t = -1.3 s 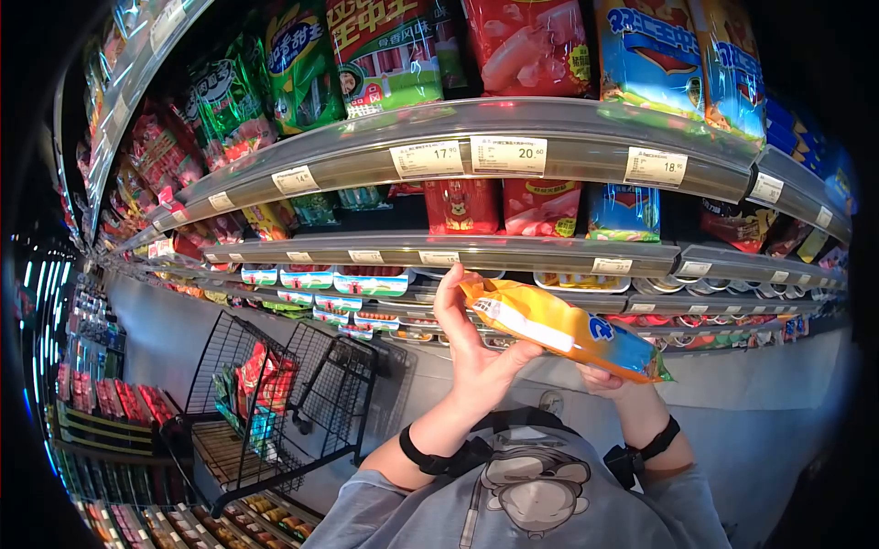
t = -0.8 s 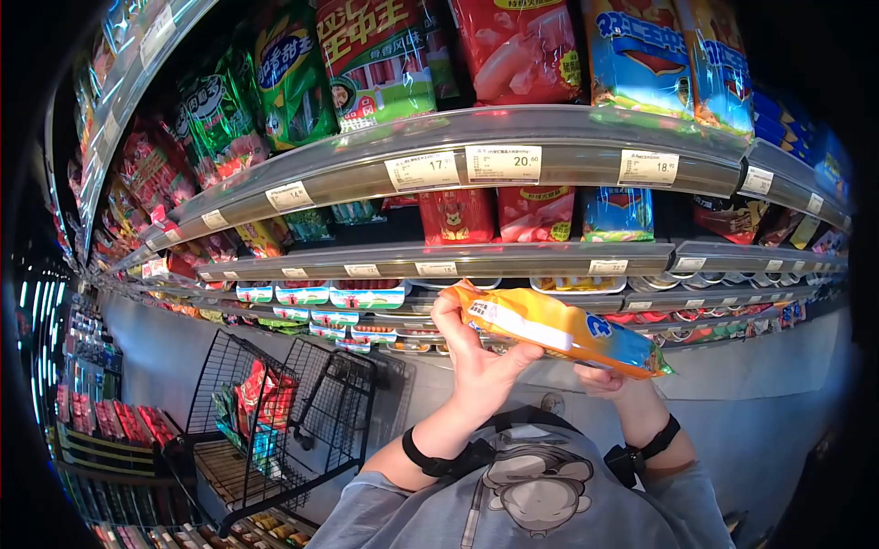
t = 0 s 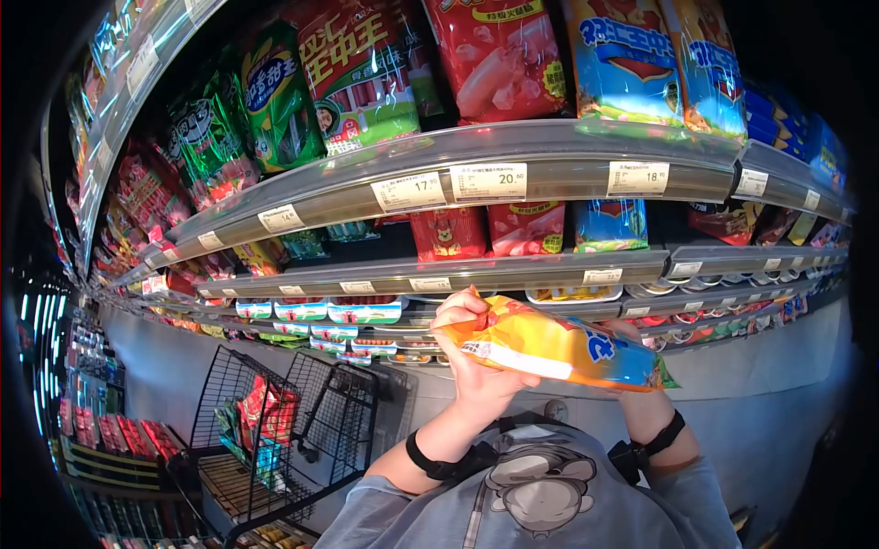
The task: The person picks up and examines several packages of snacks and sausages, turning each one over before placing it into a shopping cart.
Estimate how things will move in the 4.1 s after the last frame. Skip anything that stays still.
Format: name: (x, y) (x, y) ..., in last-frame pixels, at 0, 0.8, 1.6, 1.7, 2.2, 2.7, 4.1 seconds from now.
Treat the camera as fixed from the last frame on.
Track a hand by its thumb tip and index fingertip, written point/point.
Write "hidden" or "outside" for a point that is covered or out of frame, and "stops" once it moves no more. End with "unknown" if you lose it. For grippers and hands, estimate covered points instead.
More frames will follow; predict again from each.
orange and blue sausage pack: (552, 346) (552, 334) (479, 343) (468, 345) (451, 345) (534, 338) (530, 327)
orange and blue sausage pack: (611, 224) (611, 224) (611, 224) (606, 222) (667, 242) (701, 333) (691, 282)
left hand: (540, 384)/(468, 310) (536, 373)/(457, 296) (470, 366)/(456, 328) (461, 373)/(445, 334) (444, 371)/(426, 335) (524, 369)/(512, 322) (529, 365)/(518, 318)
right hand: (611, 322)/(579, 332) (609, 318)/(575, 319) (609, 196)/(628, 183) (606, 197)/(625, 182) (672, 209)/(658, 207) (700, 321)/(662, 318) (692, 283)/(667, 273)

